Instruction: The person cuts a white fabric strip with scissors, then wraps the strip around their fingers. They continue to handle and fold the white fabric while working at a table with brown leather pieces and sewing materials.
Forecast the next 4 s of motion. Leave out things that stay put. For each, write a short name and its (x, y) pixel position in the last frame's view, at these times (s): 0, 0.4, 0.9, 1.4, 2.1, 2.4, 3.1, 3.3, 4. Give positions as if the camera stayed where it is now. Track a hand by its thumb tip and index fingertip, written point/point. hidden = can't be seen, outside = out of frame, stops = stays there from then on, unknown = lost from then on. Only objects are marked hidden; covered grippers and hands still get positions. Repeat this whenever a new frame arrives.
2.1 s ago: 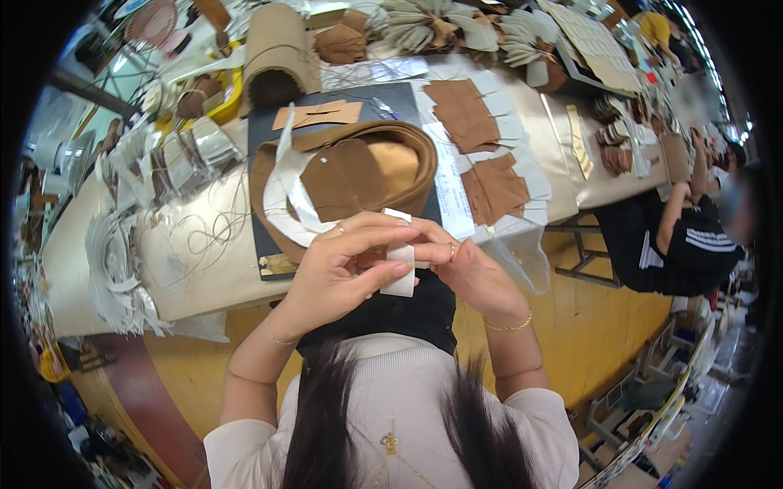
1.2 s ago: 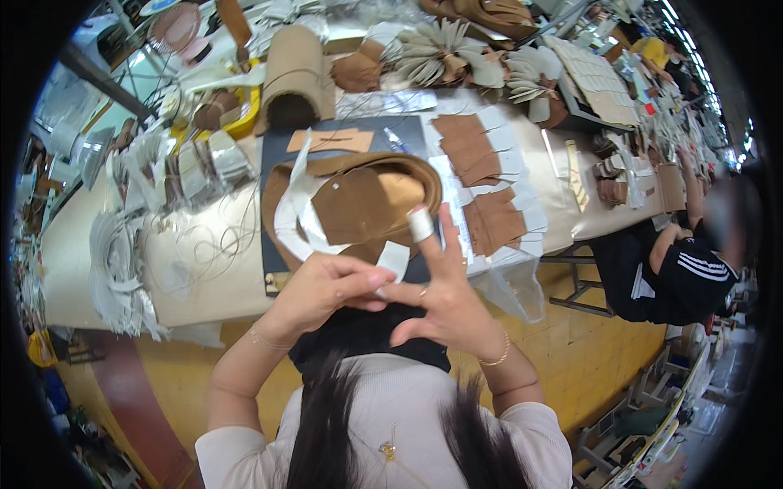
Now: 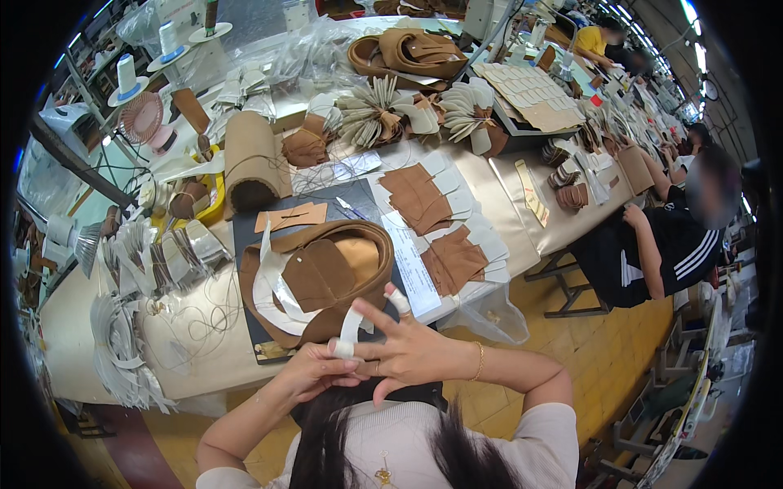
white fabric strip: (349, 333) (356, 318) (380, 314) (384, 320) (357, 317) (340, 326) (341, 311) (317, 320) (314, 320)
left hand: (350, 360)/(360, 361) (359, 346)/(362, 334) (376, 392)/(386, 351) (358, 347)/(372, 333) (331, 373)/(355, 372) (308, 379)/(292, 320) (305, 335)/(310, 308) (288, 315)/(300, 301) (303, 282)/(300, 268)
right hand: (380, 405)/(339, 365) (387, 360)/(343, 328) (454, 294)/(379, 251) (490, 311)/(353, 314) (424, 321)/(350, 280) (388, 342)/(342, 269) (364, 317)/(319, 305) (365, 345)/(312, 346) (353, 323)/(308, 345)

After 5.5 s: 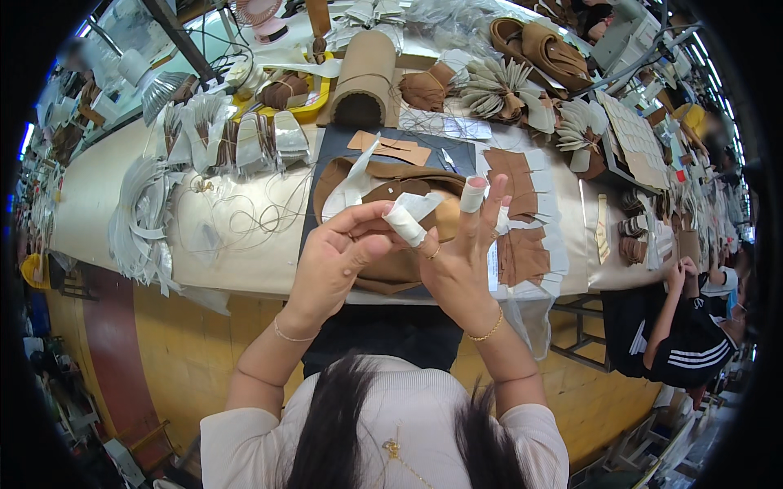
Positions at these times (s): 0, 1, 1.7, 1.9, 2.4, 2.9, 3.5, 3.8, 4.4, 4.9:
white fabric strip: (407, 219) (378, 419) (483, 221) (512, 216) (491, 192) (511, 205) (519, 203) (498, 205) (528, 212) (532, 221)
white fabric strip: (355, 178) (355, 178) (357, 186) (356, 181) (392, 236) (423, 189) (428, 203) (407, 236) (435, 244) (445, 245)
left hand: (389, 240)/(394, 203) (290, 349)/(356, 375) (374, 155)/(357, 152) (383, 155)/(373, 153) (402, 202)/(404, 178) (411, 212)/(417, 186) (412, 225)/(418, 197) (399, 247)/(396, 226) outside outside
right hand: (438, 229)/(392, 210) (393, 418)/(365, 427) (450, 238)/(477, 196) (455, 236)/(498, 195) (416, 209)/(470, 168) (428, 211)/(498, 173) (432, 211)/(473, 173) (410, 250)/(490, 172) (447, 240)/(519, 187) (454, 241)/(519, 193)

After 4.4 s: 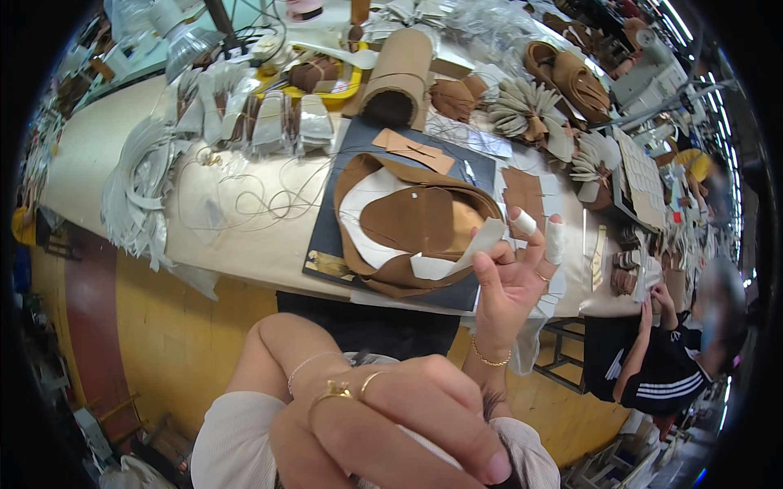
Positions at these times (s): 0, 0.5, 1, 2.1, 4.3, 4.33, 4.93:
white fabric strip: (554, 241) (553, 249) (553, 245) (544, 222) (539, 229) (540, 229) (528, 241)
white fabric strip: (462, 258) (472, 260) (471, 237) (444, 269) (437, 270) (438, 271) (417, 224)
left hand: outside outside (458, 257)/(460, 230) (429, 239)/(455, 210) (427, 244)/(436, 237) (428, 246)/(438, 237) (424, 229)/(433, 225)
right hand: (475, 257)/(547, 215) (479, 257)/(544, 221) (463, 257)/(541, 211) (448, 239)/(530, 193) (437, 251)/(492, 206) (440, 249)/(501, 204) (440, 241)/(535, 208)

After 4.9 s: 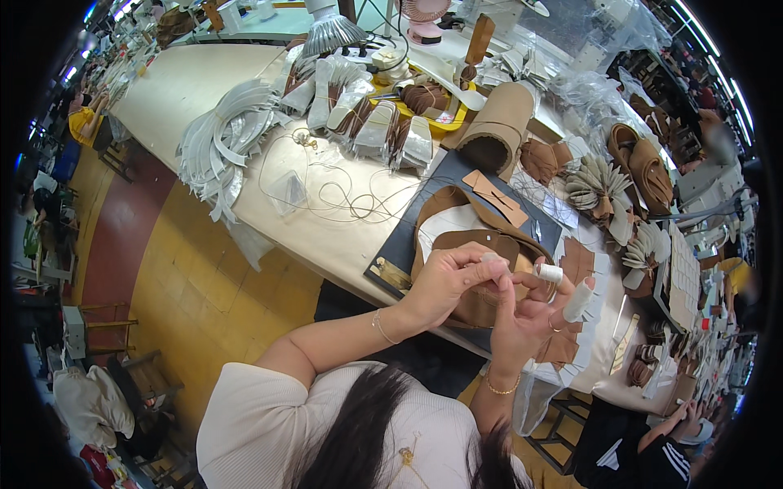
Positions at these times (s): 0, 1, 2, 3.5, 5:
white fabric strip: (577, 302) (531, 397) (566, 416) (550, 348) (457, 421)
white fabric strip: (492, 260) (376, 188) (454, 287) (513, 330) (527, 377)
left hand: (496, 268)/(503, 266) (301, 106)/(324, 102) (453, 231)/(466, 219) (487, 338)/(495, 326) (471, 370)/(471, 403)
right hand: (504, 282)/(590, 275) (512, 410)/(529, 401) (540, 409)/(565, 416) (506, 326)/(549, 318) (478, 391)/(460, 405)

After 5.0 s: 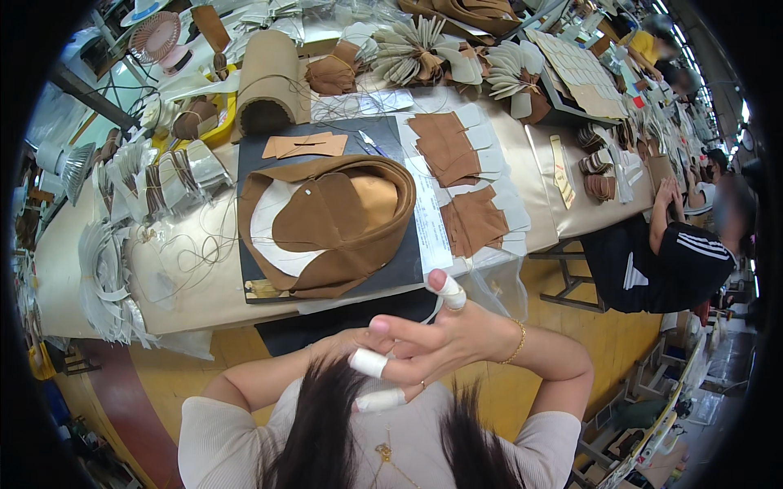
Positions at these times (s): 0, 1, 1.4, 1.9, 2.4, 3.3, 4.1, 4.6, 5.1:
white fabric strip: (380, 400) (460, 242) (462, 225) (469, 229) (480, 217) (422, 293) (466, 196) (480, 195) (429, 211)
white fabric strip: (448, 295) (415, 269) (429, 288) (422, 282) (414, 269) (386, 270) (405, 286) (403, 282) (399, 306)
left hand: (394, 321)/(424, 346) (408, 305)/(416, 292) (402, 313)/(415, 306) (399, 291)/(402, 308) (384, 323)/(405, 302) (360, 230)/(383, 211) (385, 309)/(410, 319) (387, 313)/(345, 231) (377, 288)/(401, 275)
right hand: (391, 351)/(362, 388) (396, 295)/(443, 222) (397, 286)/(449, 205) (410, 261)/(440, 212) (444, 226)/(460, 206) (384, 320)/(403, 292) (398, 260)/(449, 179) (402, 243)/(461, 176) (377, 317)/(420, 188)

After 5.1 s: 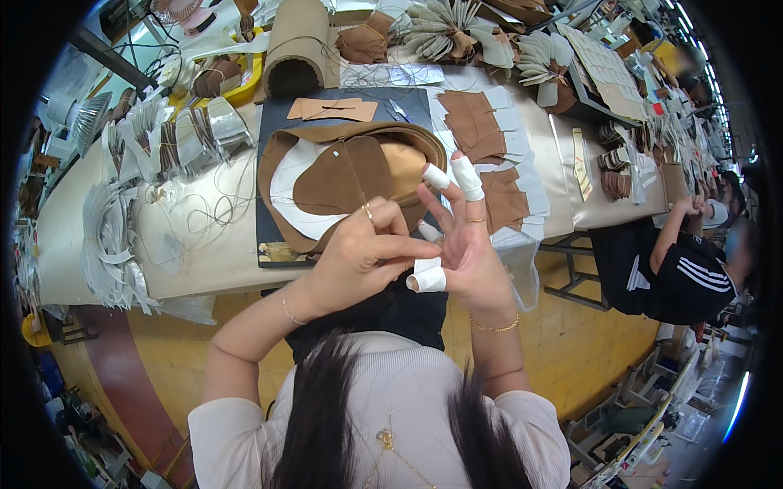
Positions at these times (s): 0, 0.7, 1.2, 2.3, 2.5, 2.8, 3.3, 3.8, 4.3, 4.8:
white fabric strip: (467, 178) (486, 168) (507, 169) (413, 188) (390, 197) (399, 203) (495, 192) (581, 237) (442, 125) (450, 209)
white fabric strip: (428, 274) (439, 241) (425, 236) (361, 246) (349, 227) (373, 224) (450, 243) (571, 227) (438, 156) (434, 230)
left hand: (405, 255)/(432, 242) (415, 269)/(443, 268) (420, 268)/(409, 234) (308, 229)/(369, 203) (361, 221)/(350, 199) (398, 211)/(380, 213) (440, 236)/(436, 233) (499, 273)/(497, 245) (372, 159)/(355, 152) outside
right hand: (407, 282)/(456, 156) (420, 240)/(469, 155) (406, 222)/(493, 139) (349, 237)/(388, 162) (366, 217)/(364, 174) (383, 214)/(379, 185) (436, 232)/(486, 171) (575, 228)/(580, 210) (427, 149)/(427, 125) (425, 216)/(439, 194)

